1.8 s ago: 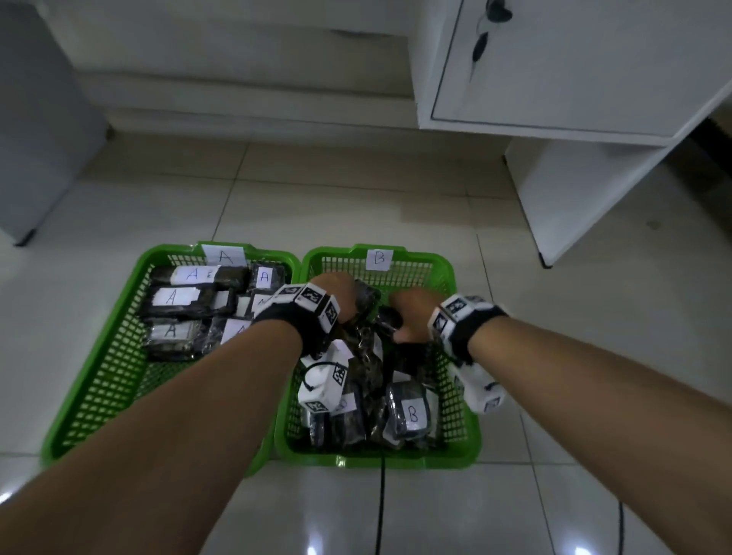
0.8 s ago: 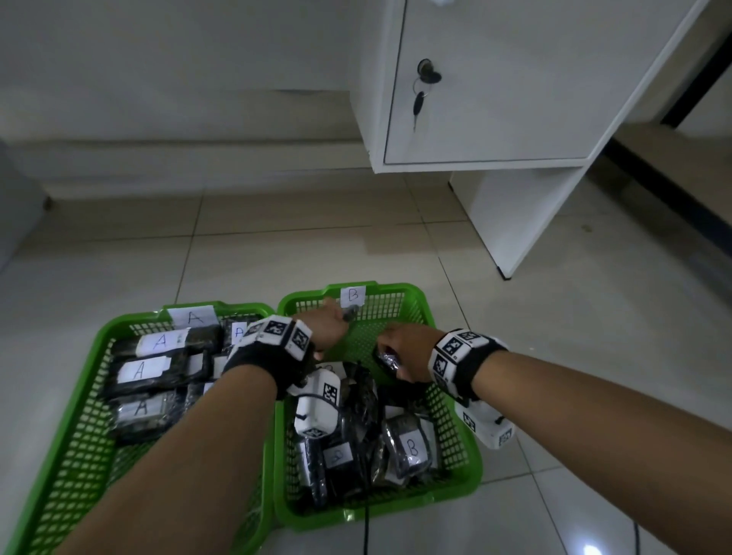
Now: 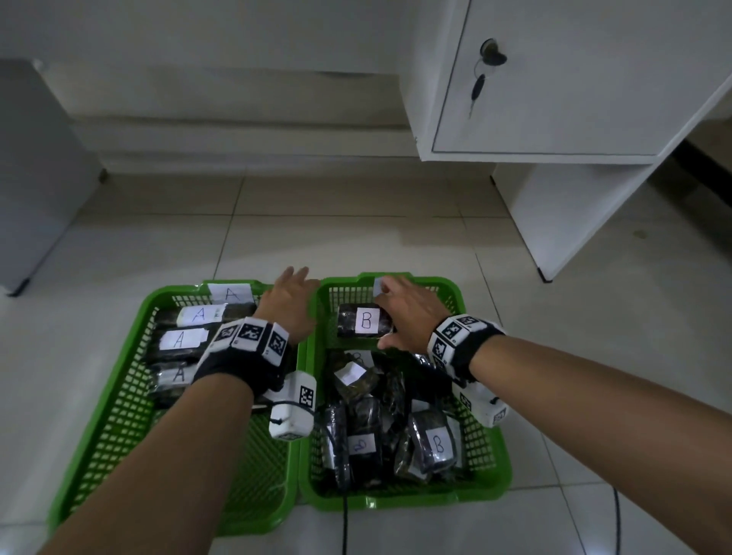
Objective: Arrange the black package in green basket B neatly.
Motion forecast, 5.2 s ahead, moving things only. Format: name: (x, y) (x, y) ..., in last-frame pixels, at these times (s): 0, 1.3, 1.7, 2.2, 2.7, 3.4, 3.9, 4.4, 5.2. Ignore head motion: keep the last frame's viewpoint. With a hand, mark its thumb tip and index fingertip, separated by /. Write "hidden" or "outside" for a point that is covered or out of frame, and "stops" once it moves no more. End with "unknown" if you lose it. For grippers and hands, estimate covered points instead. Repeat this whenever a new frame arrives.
black package labelled B: (363, 320) (350, 327) (404, 322) (421, 303) (405, 319) (401, 319) (404, 320) (392, 321) (404, 322)
black package labelled B: hidden hidden (370, 343) (371, 320) (363, 320) (369, 320) (359, 326) stops
dark package with faint white label: (355, 375) (337, 369) (355, 363) (378, 355) (366, 356) stops
left hand: (317, 321)/(320, 279) (317, 334)/(326, 298) (362, 336)/(365, 314) (375, 349)/(372, 340) (361, 345)/(360, 333) (361, 344)/(364, 334) (322, 333)/(339, 299) (315, 354)/(319, 298) (321, 353)/(323, 301)
right hand: (378, 346)/(384, 309) (373, 362)/(370, 354) (417, 316)/(407, 310) (440, 308)/(433, 298) (428, 311)/(420, 307) (418, 317)/(413, 313) (420, 309)/(418, 311) (411, 323)/(408, 318) (377, 350)/(382, 340)

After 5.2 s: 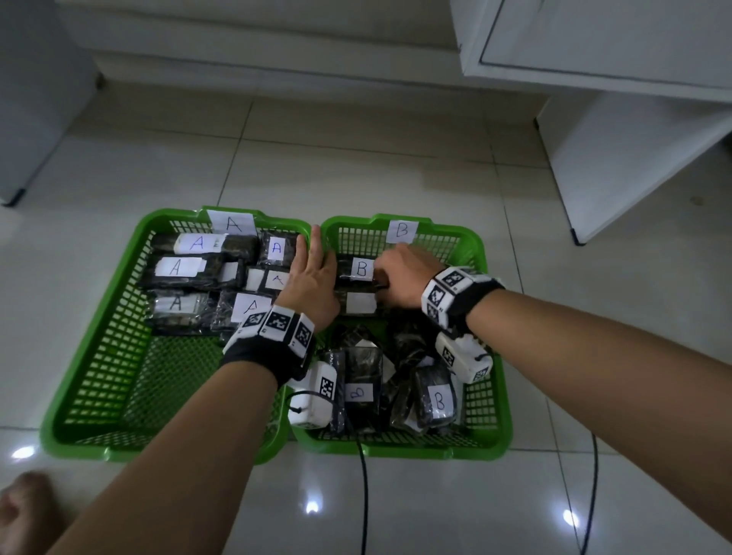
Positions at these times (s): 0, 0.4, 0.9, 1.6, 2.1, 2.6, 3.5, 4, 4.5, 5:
shiny black package labelled B: (432, 310) (427, 307) (452, 295) (437, 276) (486, 393) (479, 365) stops
black package labelled B: hidden hidden hidden hidden (419, 360) (414, 347) (412, 268) (404, 248) (416, 360) (409, 350)
black package labelled B: (361, 389) hidden hidden hidden hidden hidden hidden hidden (359, 391) (364, 298)
left hand: (325, 296)/(331, 242) (376, 288)/(384, 281) (427, 273)/(418, 261) (410, 250)/(398, 274) (420, 347)/(418, 319) (410, 374)/(410, 336) (412, 261)/(410, 248) (399, 262)/(388, 229) (367, 381)/(373, 350) (357, 281)/(359, 271)
right hand: (384, 299)/(391, 289) (431, 330)/(432, 293) (441, 269)/(431, 279) (420, 294)/(425, 264) (444, 377)/(484, 350) (448, 356)/(442, 346) (431, 266)/(429, 232) (396, 279)/(413, 247) (407, 370)/(422, 349) (418, 320)/(396, 310)

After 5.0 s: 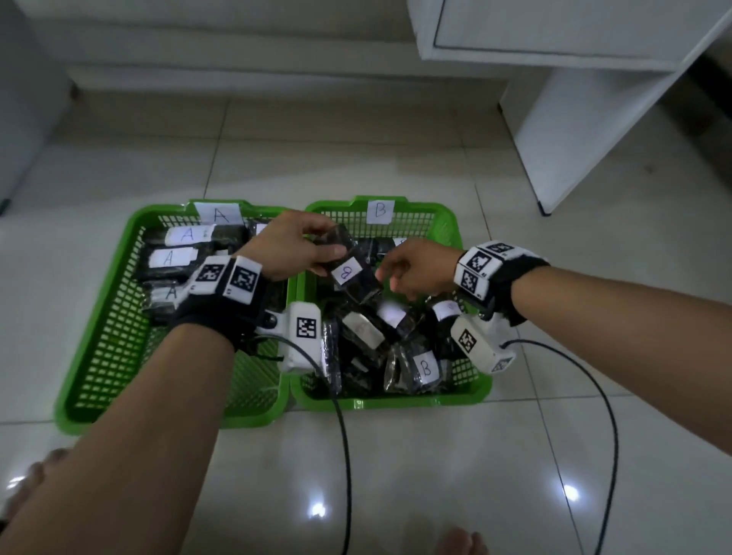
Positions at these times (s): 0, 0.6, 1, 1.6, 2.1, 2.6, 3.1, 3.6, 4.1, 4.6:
black package labelled B: (349, 269) (391, 238) (401, 238) (389, 262) (388, 242) (399, 276) (404, 280) stops
black package labelled B: (364, 330) (364, 330) (364, 330) (364, 330) (364, 330) (364, 330) (364, 330) (365, 335) (360, 231) (341, 235)
left hand: (341, 253)/(342, 245) (391, 237)/(384, 223) (391, 243)/(389, 222) (374, 265)/(375, 260) (377, 242)/(369, 251) (353, 279)/(347, 265) (352, 274)/(347, 269) (353, 329)/(357, 299) (352, 224)/(339, 213) (310, 260)/(316, 228)
right hand: (400, 288)/(380, 282) (408, 226)/(408, 203) (413, 255)/(417, 238) (399, 279)/(403, 274) (397, 265)/(408, 247) (414, 277)/(405, 262) (399, 276)/(401, 263) (381, 296)/(390, 297) (358, 263)/(365, 229) (355, 257)/(356, 239)

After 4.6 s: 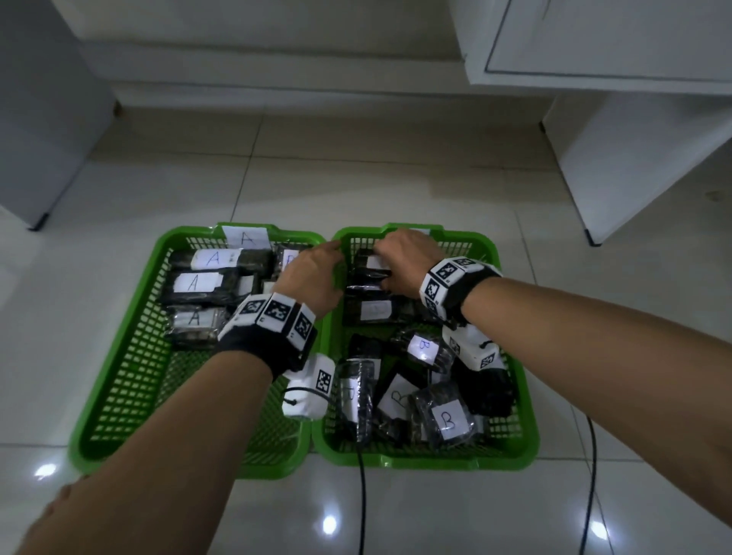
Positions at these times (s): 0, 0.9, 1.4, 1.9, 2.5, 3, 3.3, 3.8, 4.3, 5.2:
black package labelled B: (426, 349) (426, 349) (426, 349) (426, 349) (426, 349) (440, 311) (406, 316) (385, 298) (361, 302) (399, 311)
black package labelled B: (356, 398) (365, 375) (409, 264) (435, 270) (441, 270) stops
black package labelled B: (399, 395) (399, 395) (399, 395) (399, 395) (399, 395) (395, 368) (359, 284) (340, 264) (334, 260) (422, 270)
left hand: (338, 289)/(346, 255) (372, 350)/(374, 332) (401, 249)/(385, 252) (380, 286)/(400, 275) (389, 339)/(388, 337) (391, 364)/(378, 348) (351, 280)/(343, 289) (331, 266)/(337, 264) (328, 265)/(333, 266) (412, 242)/(398, 235)
right hand: (385, 286)/(388, 267) (416, 287)/(414, 299) (403, 293)/(420, 264) (440, 288)/(450, 274) (409, 340)/(440, 325) (455, 328)/(445, 301) (450, 334)/(448, 310) (401, 319)/(403, 291) (380, 327)/(377, 285) (442, 296)/(425, 245)

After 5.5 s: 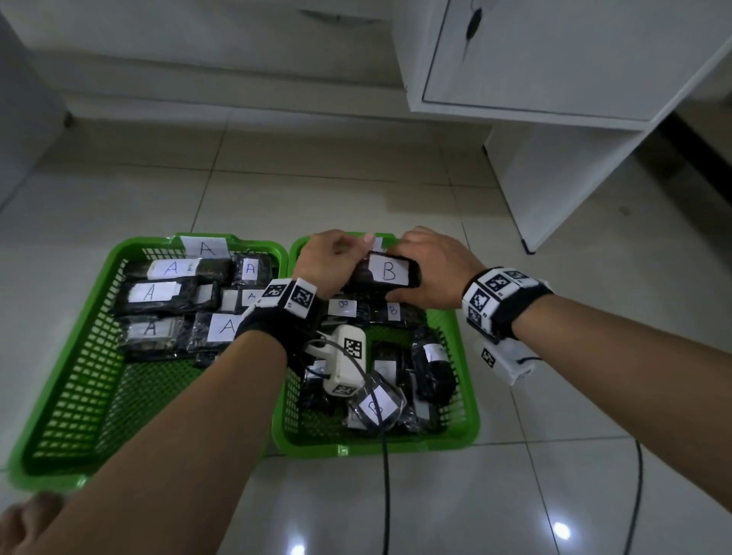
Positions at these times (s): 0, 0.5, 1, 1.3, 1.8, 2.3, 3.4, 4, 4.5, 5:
black package labelled B: (387, 271) (390, 307) (385, 307) (398, 309) stops
black package labelled B: (316, 375) (316, 375) (316, 375) (316, 375) (327, 369) (339, 255) (319, 292) (340, 302) (339, 311) (339, 311)
plastic-wrapped dark package labelled B: (377, 403) (377, 403) (377, 403) (377, 403) (377, 403) (377, 403) (377, 403) (377, 403) (371, 406) (331, 295)
black package labelled B: (387, 366) (387, 366) (387, 366) (387, 366) (387, 366) (387, 366) (387, 366) (387, 366) (392, 370) (387, 336)
left hand: (371, 238)/(359, 255) (348, 314)/(352, 315) (340, 319)/(349, 313) (323, 368)/(336, 346) (336, 352)/(338, 328) (340, 278)/(319, 269) (311, 312)/(314, 277) (334, 315)/(338, 298) (378, 400)/(363, 390) (317, 294)/(320, 300)
right hand: (392, 302)/(397, 269) (408, 320)/(406, 299) (395, 322)/(396, 314) (389, 351)/(376, 344) (391, 331)/(377, 329) (347, 264)/(351, 277) (327, 320)/(332, 294) (386, 327)/(378, 325) (386, 367)/(383, 347) (382, 314)/(374, 302)

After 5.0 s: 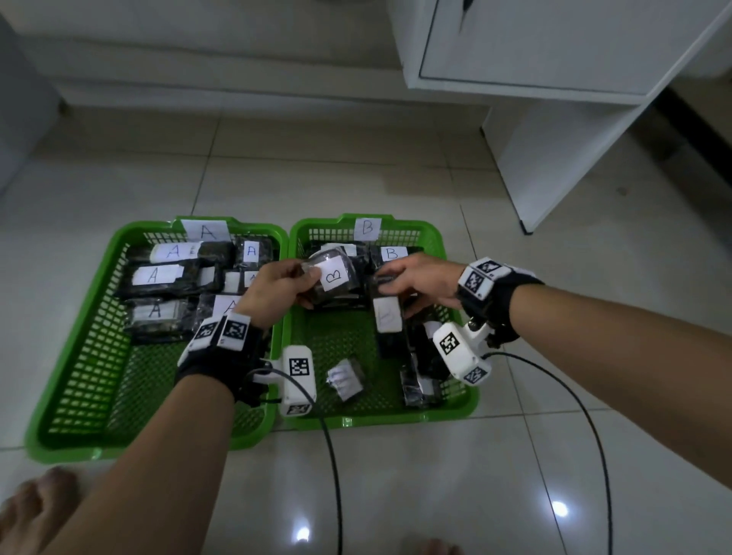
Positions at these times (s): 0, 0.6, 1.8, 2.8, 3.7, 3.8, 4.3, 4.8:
black package labelled B: (340, 288) (340, 288) (340, 288) (340, 288) (347, 306) (350, 293) (347, 276) (336, 277)
plastic-wrapped dark package labelled B: (332, 274) (336, 282) (337, 278) (423, 262) (420, 270) (420, 271) (405, 280) (341, 244)
black package labelled B: (388, 315) (401, 294) (377, 247) (389, 246) (389, 246) (389, 246) (389, 246) hidden
left hand: (318, 274)/(321, 280) (319, 278)/(320, 267) (318, 275)/(320, 260) (367, 362)/(350, 351) (331, 301)/(350, 288) (334, 295)/(346, 273) (332, 293)/(348, 268) (321, 259)/(311, 236)
right hand: (383, 292)/(374, 281) (391, 259)/(383, 261) (401, 253)/(394, 252) (419, 294)/(425, 256) (415, 300)/(423, 265) (415, 299)/(422, 262) (410, 304)/(408, 261) (341, 266)/(348, 236)

